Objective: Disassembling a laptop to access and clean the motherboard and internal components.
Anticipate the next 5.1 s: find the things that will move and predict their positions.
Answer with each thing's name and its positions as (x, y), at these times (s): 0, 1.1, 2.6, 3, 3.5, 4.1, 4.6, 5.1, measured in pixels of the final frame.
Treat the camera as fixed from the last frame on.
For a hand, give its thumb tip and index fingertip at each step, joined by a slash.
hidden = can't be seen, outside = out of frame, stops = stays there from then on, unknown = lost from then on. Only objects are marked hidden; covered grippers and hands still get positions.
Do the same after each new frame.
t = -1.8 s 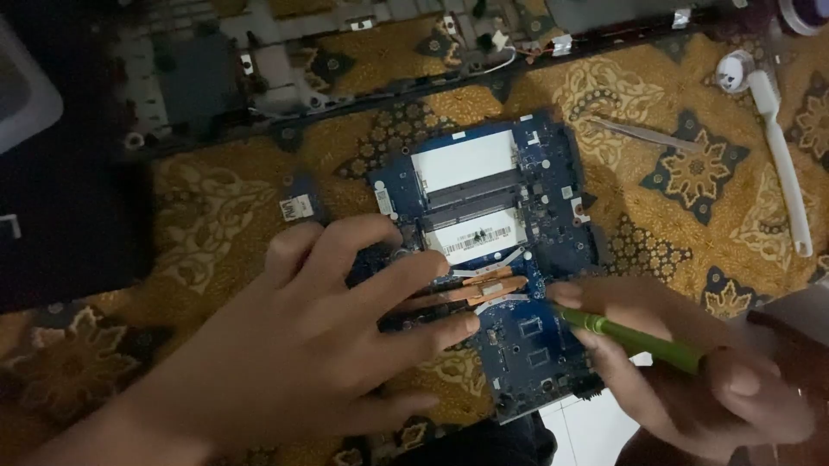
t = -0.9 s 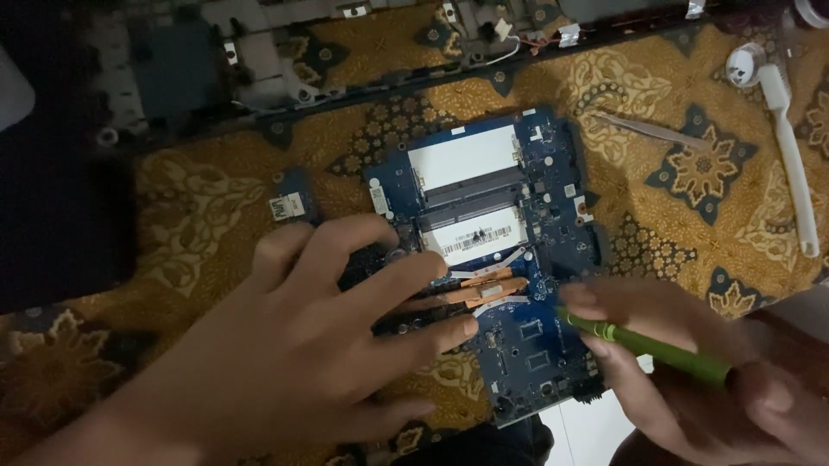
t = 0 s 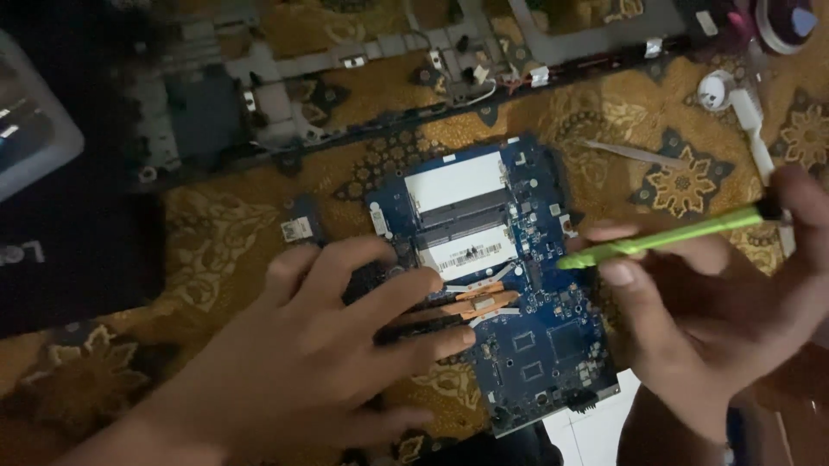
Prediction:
green precision screwdriver: (663, 237) (592, 219) (633, 278) (636, 282) (630, 289) (628, 293) (635, 293) (706, 310)
left hand: (426, 420)/(453, 342) (426, 435)/(438, 337) (428, 429)/(446, 322) (425, 432)/(444, 320) (430, 427)/(448, 322) (429, 430)/(440, 325) (429, 431)/(443, 323) (509, 368)/(497, 292)
right hand: (612, 267)/(777, 171) (548, 248)/(678, 152) (596, 306)/(723, 266) (594, 304)/(729, 275) (587, 301)/(704, 292) (593, 330)/(573, 299) (586, 295)/(719, 289) (645, 304)/outside

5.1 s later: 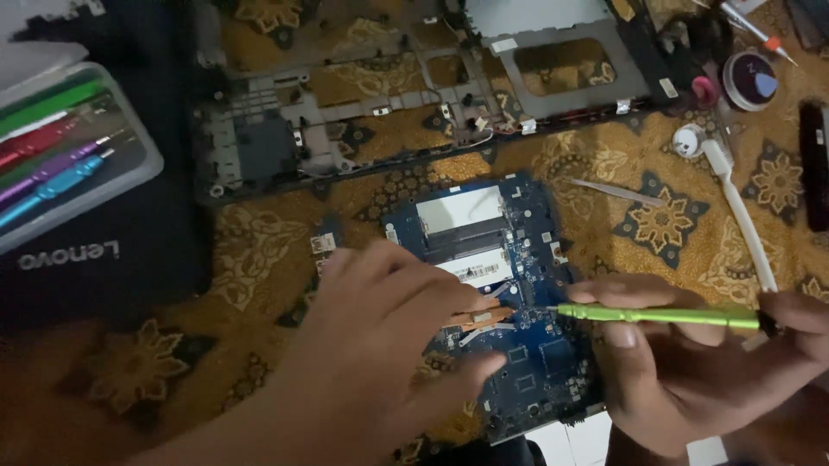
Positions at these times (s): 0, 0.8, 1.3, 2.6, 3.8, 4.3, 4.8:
green precision screwdriver: (658, 316) (684, 323) (618, 318) (579, 291) (558, 301) (564, 301) (576, 295)
left hand: (498, 359)/(491, 301) (547, 319)/(541, 307) (534, 297)/(525, 298) (505, 319)/(502, 286) (511, 323)/(486, 282) (506, 306)/(487, 282) (507, 314)/(486, 272)
right hand: (614, 314)/(755, 296) (627, 326)/(801, 299) (681, 327)/(595, 286) (543, 309)/(631, 270) (543, 320)/(584, 289) (526, 314)/(605, 280) (527, 309)/(621, 277)

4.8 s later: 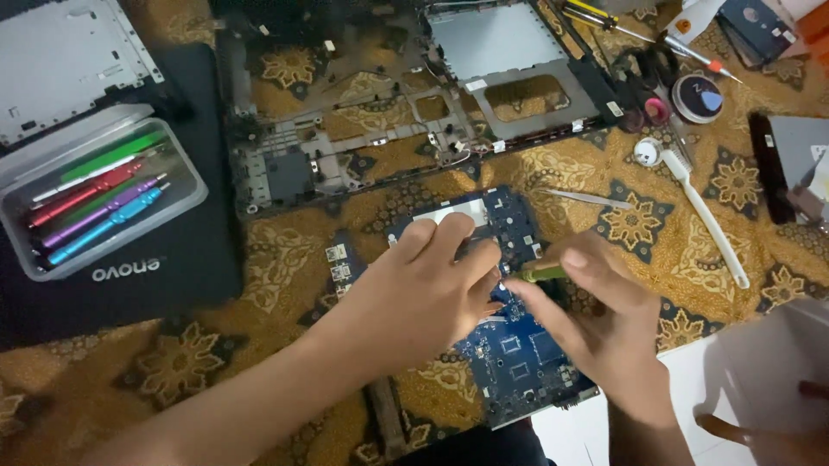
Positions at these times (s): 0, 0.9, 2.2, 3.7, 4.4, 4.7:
green precision screwdriver: (543, 273) (630, 248) (665, 426) (484, 362) stops
left hand: (493, 301)/(473, 266) (451, 260)/(443, 266) (528, 328)/(525, 361) (445, 360)/(443, 345) (438, 358)/(444, 348) (427, 373)/(435, 350)
right hand: (510, 295)/(567, 248) (602, 254)/(711, 216) (621, 431)/outside (479, 383)/(504, 349) (465, 368)/(501, 345) (471, 378)/(495, 340)

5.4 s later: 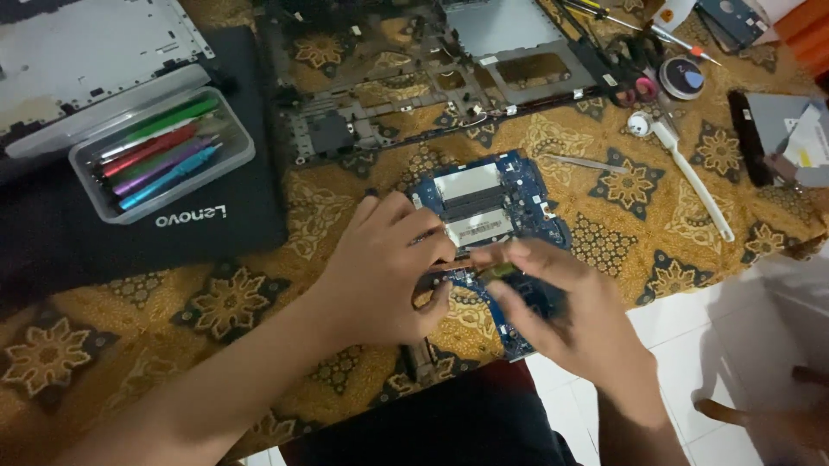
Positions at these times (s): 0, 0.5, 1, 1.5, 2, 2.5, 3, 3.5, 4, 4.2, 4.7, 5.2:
green precision screwdriver: (497, 271) (514, 265) (506, 261) (495, 264) (505, 269) (509, 265) (508, 267) (513, 267) (515, 264) (528, 260) (594, 230) (592, 231)
left hand: (445, 283)/(444, 264) (444, 286)/(438, 269) (446, 283)/(439, 263) (439, 283)/(431, 267) (439, 282)/(434, 264) (443, 280)/(433, 269) (447, 280)/(439, 264) (447, 281)/(442, 267) (449, 279)/(443, 264) (450, 277)/(444, 262) (455, 281)/(502, 249) (489, 313)/(511, 255)
right hand: (491, 288)/(499, 237) (493, 286)/(521, 223) (479, 280)/(513, 221) (493, 295)/(508, 228) (490, 291)/(521, 228) (481, 282)/(528, 228) (487, 290)/(523, 231) (483, 288)/(532, 230) (496, 288)/(533, 230) (499, 286)/(554, 222) (572, 255)/(642, 190) (571, 254)/(639, 194)

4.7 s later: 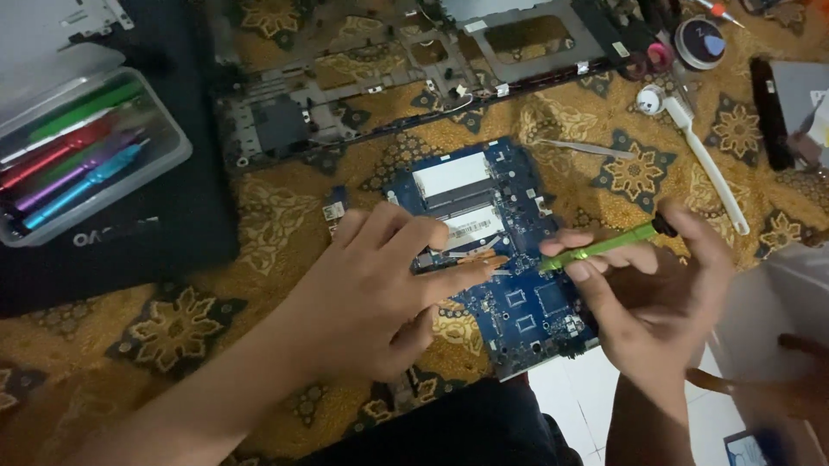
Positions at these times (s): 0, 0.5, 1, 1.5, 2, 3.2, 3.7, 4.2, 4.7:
green precision screwdriver: (601, 246) (598, 246) (594, 251) (564, 269) (568, 264) (550, 267) (578, 271) (560, 266) (570, 262)
left hand: (435, 303)/(490, 265) (474, 343)/(501, 267) (479, 349)/(500, 269) (480, 365)/(500, 265) (492, 360)/(501, 269) (483, 366)/(506, 275) stops
right hand: (573, 271)/(665, 202) (571, 269)/(660, 205) (561, 277)/(649, 220) (551, 299)/(606, 236) (536, 287)/(588, 213) (543, 291)/(538, 234) (523, 282)/(639, 254) (550, 294)/(597, 226) (529, 284)/(602, 223)

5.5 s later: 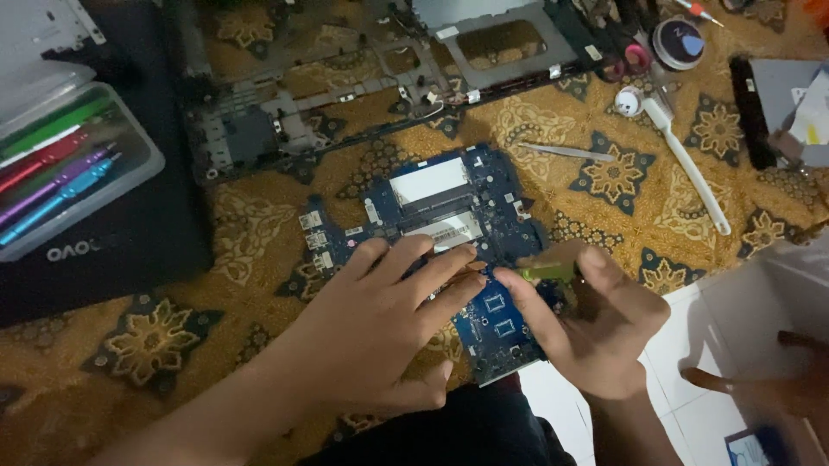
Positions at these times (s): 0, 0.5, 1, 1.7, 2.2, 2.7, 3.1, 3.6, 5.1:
green precision screwdriver: (544, 272) (554, 199) (538, 198) (530, 233) (516, 216) (505, 223) (505, 226) (518, 213) (509, 224)
left hand: (457, 370)/(480, 277) (455, 374)/(479, 278) (462, 369)/(478, 275) (464, 369)/(478, 272) (460, 374)/(477, 276) (460, 379)/(475, 277) (465, 385)/(476, 276) stops
right hand: (507, 277)/(551, 246) (526, 225)/(614, 154) (514, 225)/(582, 158) (540, 242)/(502, 217) (504, 251)/(537, 170) (505, 255)/(525, 168) (498, 255)/(515, 180) (483, 241)/(551, 183) (489, 250)/(502, 195)

